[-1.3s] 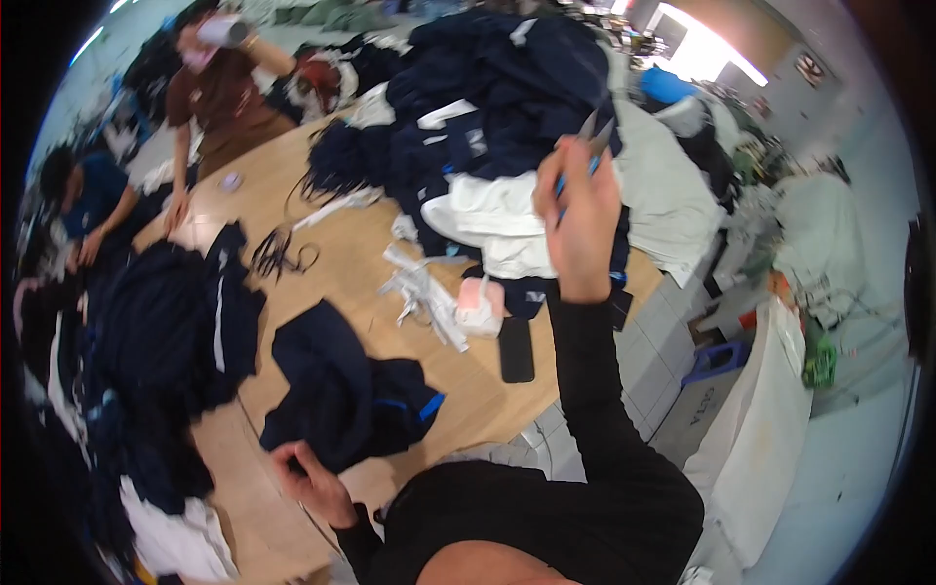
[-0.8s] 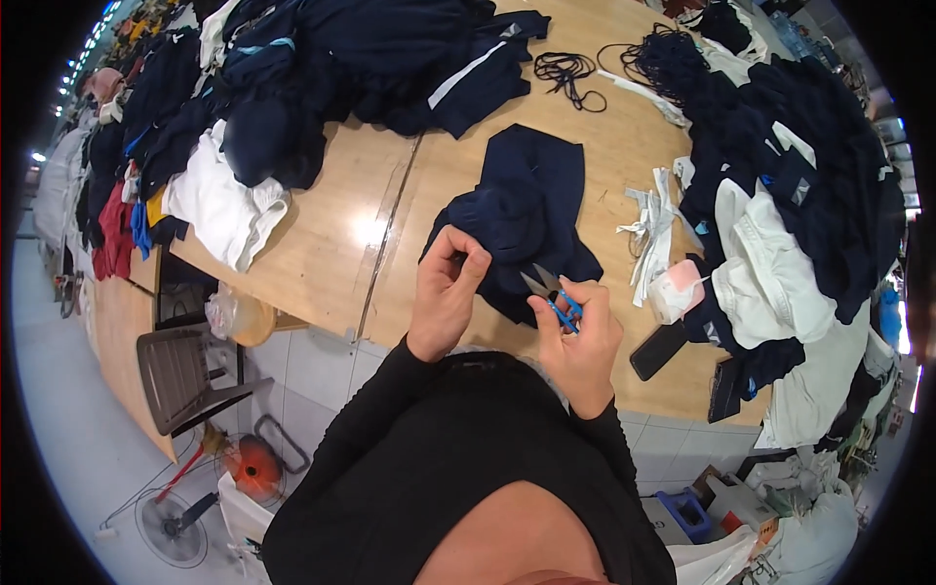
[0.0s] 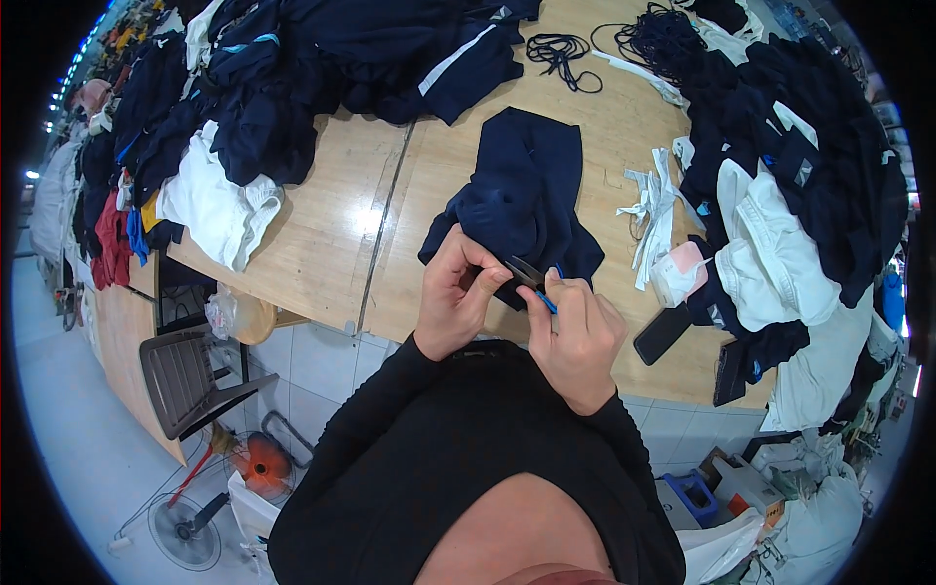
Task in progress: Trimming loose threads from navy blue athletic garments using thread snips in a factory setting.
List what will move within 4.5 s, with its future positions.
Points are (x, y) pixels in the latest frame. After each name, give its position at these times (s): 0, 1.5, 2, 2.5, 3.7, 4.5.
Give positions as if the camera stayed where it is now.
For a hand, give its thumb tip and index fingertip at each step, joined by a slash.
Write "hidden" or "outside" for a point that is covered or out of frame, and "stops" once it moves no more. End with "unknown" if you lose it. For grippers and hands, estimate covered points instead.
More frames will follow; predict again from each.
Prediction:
blue-handled thread snips: (535, 285) (690, 273) (674, 264) (683, 274) (632, 320) (591, 285)
navy garment with blue trim: (516, 205) (473, 207) (467, 199) (450, 216) (470, 229) (486, 227)
left hand: (507, 269)/(493, 270) (294, 260)/(382, 186) (413, 198)/(448, 188) (427, 217)/(459, 196) (460, 249)/(487, 233) (509, 253)/(535, 247)
right hand: (529, 290)/(550, 290) (675, 270)/(690, 274) (661, 266)/(675, 267) (668, 266)/(682, 266) (596, 297)/(609, 271) (586, 293)/(585, 271)

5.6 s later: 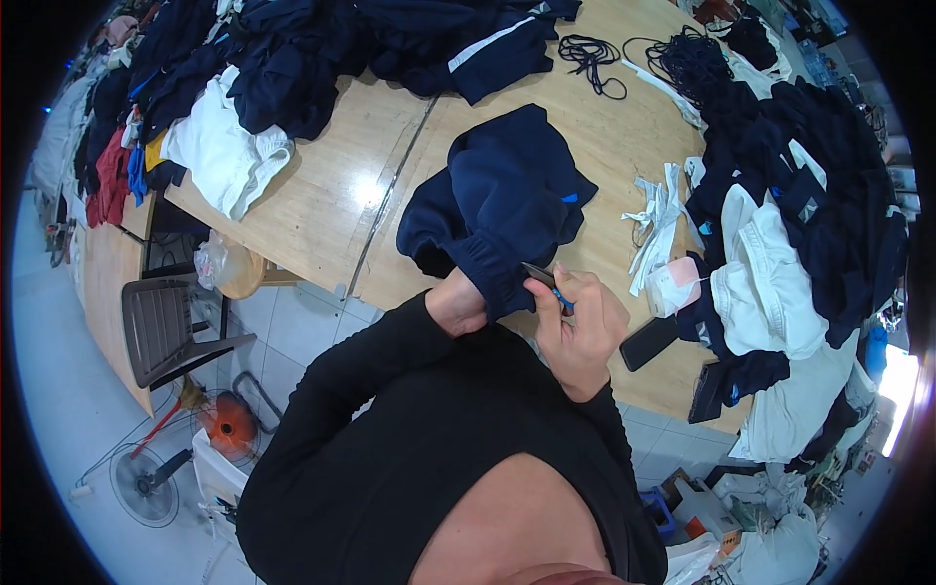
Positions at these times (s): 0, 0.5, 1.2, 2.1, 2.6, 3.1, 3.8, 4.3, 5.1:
blue-handled thread snips: (551, 287) (700, 268) (671, 275) (548, 180) (614, 242) (635, 235) (621, 250) (622, 261) (548, 250)
navy garment with blue trim: (500, 205) (515, 189) (510, 174) (498, 177) (503, 188) (492, 200) (516, 196) (509, 198) (491, 177)
left hand: (520, 227)/(545, 217) (486, 184)/(511, 185) (467, 139)/(464, 137) (494, 195)/(479, 198) (439, 190)/(447, 177) (349, 178)/(364, 178) (332, 184)/(431, 143) (389, 202)/(416, 157) (500, 229)/(482, 157)
right hand: (527, 284)/(560, 275) (686, 271)/(697, 271) (650, 245)/(653, 242) (531, 171)/(542, 173) (606, 231)/(599, 232) (629, 226)/(612, 218) (606, 240)/(601, 223) (599, 246)/(588, 232) (524, 250)/(540, 241)

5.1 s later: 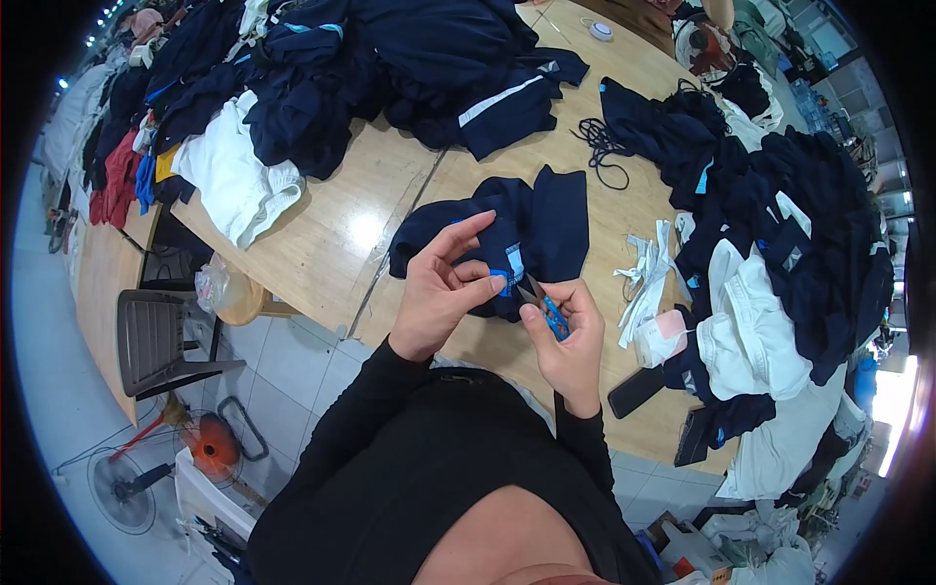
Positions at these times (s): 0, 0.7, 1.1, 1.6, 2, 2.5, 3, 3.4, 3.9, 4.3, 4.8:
blue-handled thread snips: (546, 306) (556, 302) (541, 307) (552, 297) (650, 335) (651, 358) (635, 323) (588, 333) stops
navy garment with blue trim: (497, 237) (498, 241) (500, 242) (499, 242) (501, 251) (474, 219) (512, 252) (528, 258) stops
left hand: (503, 286)/(490, 216) (501, 288)/(493, 222) (503, 294)/(495, 222) (492, 296)/(493, 233) (467, 279)/(481, 271) (337, 162)/(347, 165) (532, 253)/(548, 244) (543, 286)/(550, 254) (547, 315)/(557, 283) stops
right hand: (524, 306)/(538, 297) (539, 301)/(548, 294) (523, 311)/(534, 303) (543, 306)/(551, 302) (635, 322)/(634, 321) (640, 347)/(635, 345) (632, 317)/(623, 306) (559, 332)/(590, 314) (554, 330)/(573, 321) (558, 326)/(574, 320) (564, 327)/(577, 321)

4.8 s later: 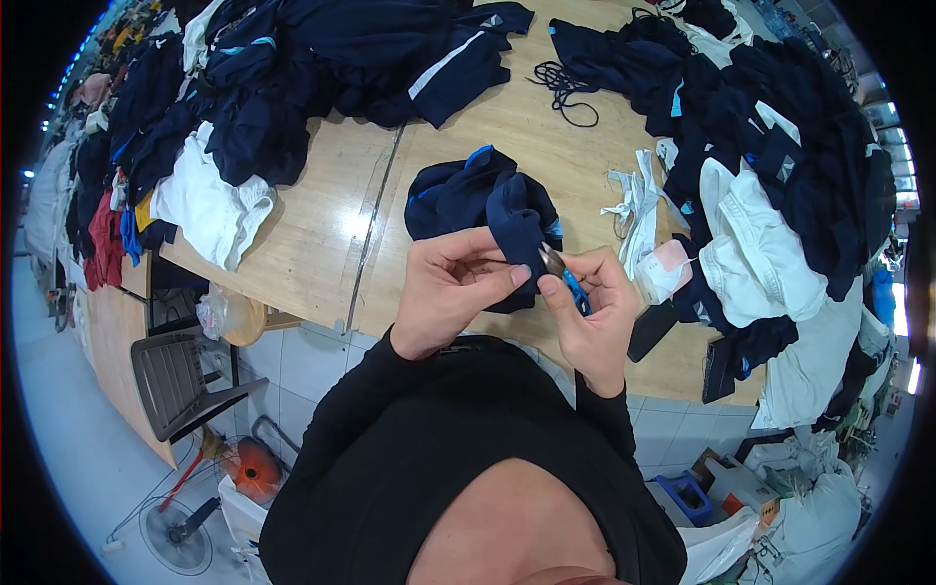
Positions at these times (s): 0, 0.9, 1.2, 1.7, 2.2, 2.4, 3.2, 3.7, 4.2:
blue-handled thread snips: (567, 278) (503, 295) (609, 266) (597, 280) (612, 271) (610, 247) (725, 304) (581, 286) (597, 268)
navy garment with blue trim: (486, 212) (455, 237) (471, 243) (474, 231) (462, 235) (449, 231) (427, 261) (403, 217) (406, 229)
left hand: (519, 273)/(526, 237) (351, 271)/(367, 252) (355, 246)/(361, 255) (318, 240)/(359, 195) (329, 261)/(322, 228) (364, 244)/(332, 218) (295, 207)/(315, 174) (425, 267)/(406, 242) (389, 201)/(386, 208)
right hand: (541, 276)/(555, 268) (480, 301)/(482, 290) (578, 261)/(572, 253) (589, 254)/(585, 252) (597, 257)/(579, 256) (586, 245)/(575, 244) (693, 260)/(693, 259) (567, 277)/(558, 281) (581, 257)/(570, 258)

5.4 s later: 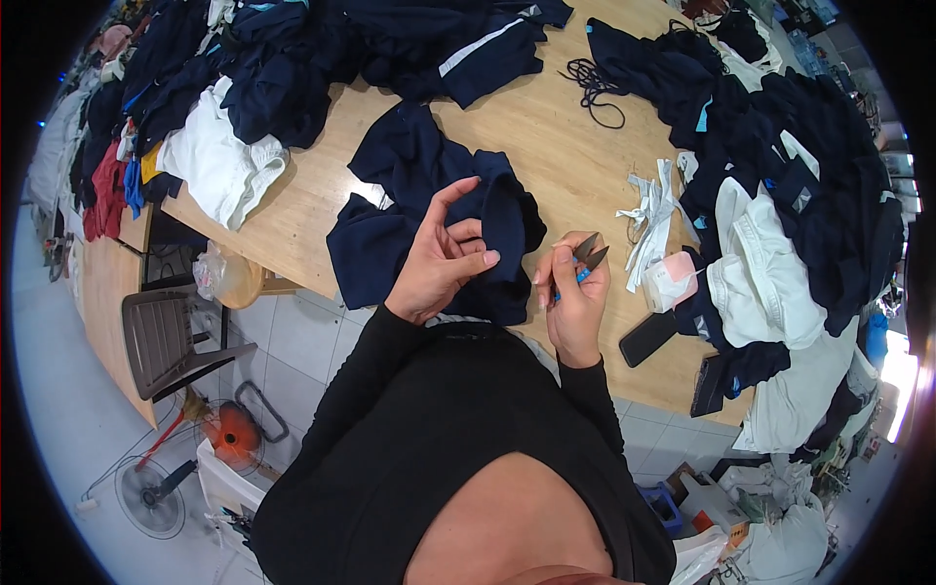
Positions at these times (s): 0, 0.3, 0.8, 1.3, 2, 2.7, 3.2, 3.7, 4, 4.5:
blue-handled thread snips: (581, 266) (591, 256) (555, 266) (565, 258) (567, 262) (615, 257) (562, 300) (558, 292) stops
left hand: (494, 262)/(475, 186) (483, 245)/(485, 211) (493, 247)/(501, 214) (502, 260)/(503, 216) (516, 253)/(515, 235) (528, 277)/(522, 265) (520, 274)/(516, 265) (520, 281)/(516, 271) stops
right hand: (562, 248)/(560, 249) (566, 239)/(561, 241) (504, 259)/(523, 232) (541, 236)/(533, 244) (546, 239)/(553, 250) (593, 225)/(592, 229) (543, 297)/(557, 290) (537, 287)/(554, 287) stops

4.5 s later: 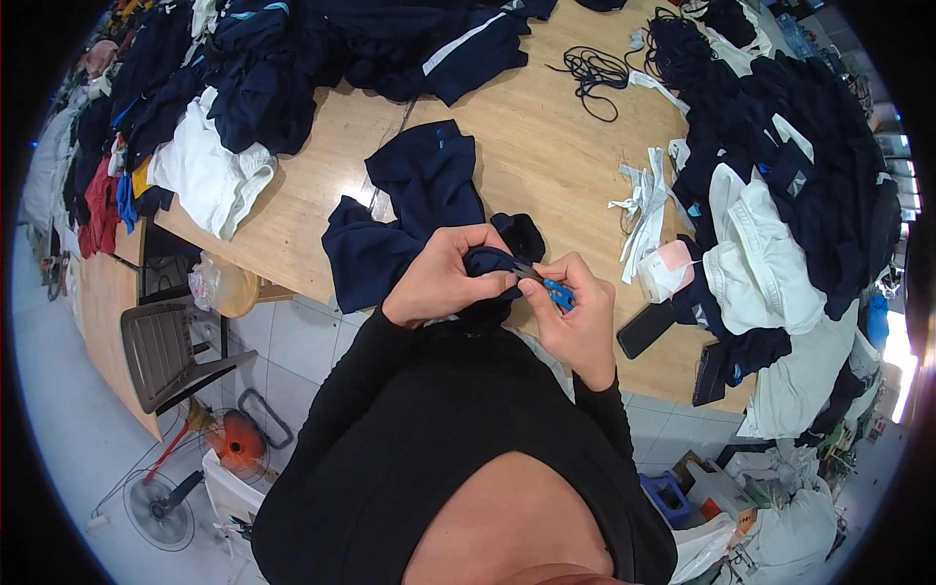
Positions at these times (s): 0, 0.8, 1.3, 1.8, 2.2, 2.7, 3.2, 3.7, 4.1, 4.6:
blue-handled thread snips: (547, 285) (546, 287) (581, 281) (601, 282) (558, 276) (536, 257) (545, 261) (596, 259) (597, 273) (580, 265)
navy garment with blue trim: (431, 221) (430, 224) (433, 223) (427, 223) (439, 215) (431, 216) (445, 214) (473, 214) (476, 219) (486, 221)
left hand: (511, 282)/(506, 270) (511, 285)/(503, 274) (510, 287)/(503, 275) (460, 255)/(449, 180) (465, 230)/(433, 148) (433, 224)/(383, 143) (452, 218)/(388, 144) (404, 194)/(337, 169) (395, 202)/(333, 173) (441, 226)/(434, 225)
right hand: (524, 283)/(543, 278) (524, 281)/(538, 281) (543, 270)/(546, 255) (573, 262)/(573, 263) (528, 262)/(533, 247) (507, 251)/(506, 252) (541, 243)/(536, 248) (607, 243)/(599, 238) (612, 251)/(603, 247) (588, 254)/(581, 249)

